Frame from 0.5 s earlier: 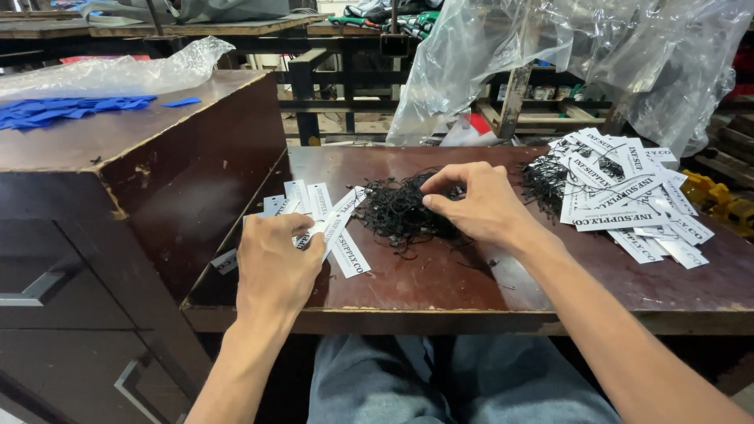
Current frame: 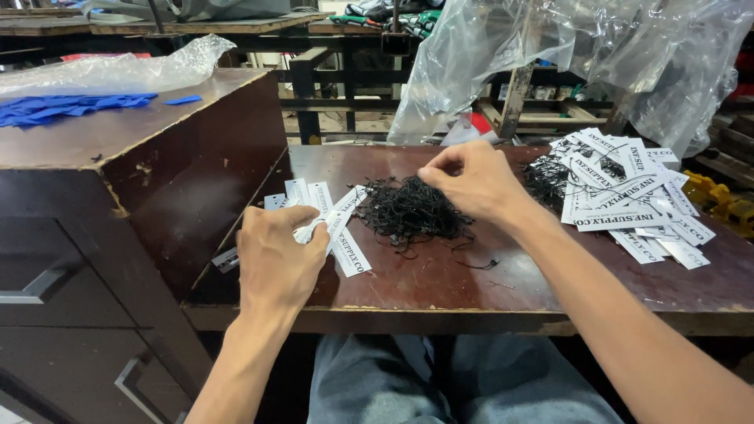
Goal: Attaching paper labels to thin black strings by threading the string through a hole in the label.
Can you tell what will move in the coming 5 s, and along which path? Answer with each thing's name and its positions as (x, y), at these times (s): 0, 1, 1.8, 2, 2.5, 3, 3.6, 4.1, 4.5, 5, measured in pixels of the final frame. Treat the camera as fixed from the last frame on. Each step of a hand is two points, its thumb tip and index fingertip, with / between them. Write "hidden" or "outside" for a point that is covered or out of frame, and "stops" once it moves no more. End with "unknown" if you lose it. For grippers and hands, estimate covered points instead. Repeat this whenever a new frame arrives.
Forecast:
thin black string: (426, 180) (398, 155) (336, 164) (324, 156) (313, 164) (331, 206) (376, 196) (402, 218) (404, 202) (400, 218)
white printed paper label: (309, 230) (273, 231) stops
tangled bunch of black strings: (410, 210) (410, 210) (410, 210) (412, 210) (410, 212) (428, 204) (424, 209) stops
left hand: (320, 228)/(314, 216) (403, 162)/(408, 153) (310, 134)/(313, 125) (300, 130)/(300, 119) (291, 125)/(291, 112) (323, 189)/(325, 186) (358, 203)/(359, 179) (399, 248)/(409, 235) (400, 233)/(403, 234) (281, 226)/(264, 203)
right hand: (420, 176)/(421, 176) (397, 131)/(392, 133) (459, 183)/(456, 180) (447, 185)/(443, 180) (392, 218)/(386, 208) (453, 175)/(453, 175) (380, 176)/(373, 189) (396, 179)/(396, 174) (400, 171)/(402, 168) (398, 198)/(400, 191)

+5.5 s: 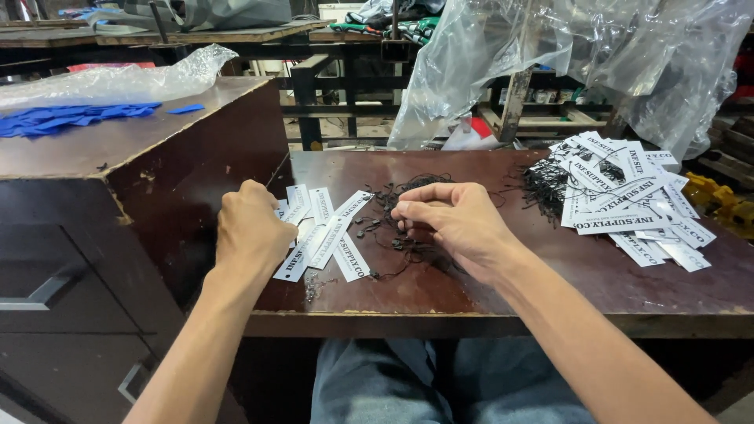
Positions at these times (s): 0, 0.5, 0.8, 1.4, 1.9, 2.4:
thin black string: (399, 226) (397, 229) (395, 228) (394, 233) (378, 241) (364, 235)
white printed paper label: (283, 217) (282, 215) (278, 214) (286, 221) (324, 226) (355, 223)
left hand: (276, 231)/(269, 208) (259, 221)/(267, 223) (250, 224)/(263, 226) (259, 230)/(269, 217) (313, 236)/(313, 215) (353, 233)/(349, 218)
right hand: (399, 208)/(400, 200) (394, 213)/(396, 204) (394, 214)/(396, 207) (390, 222)/(392, 211) (375, 238)/(374, 217) (363, 223)/(359, 232)

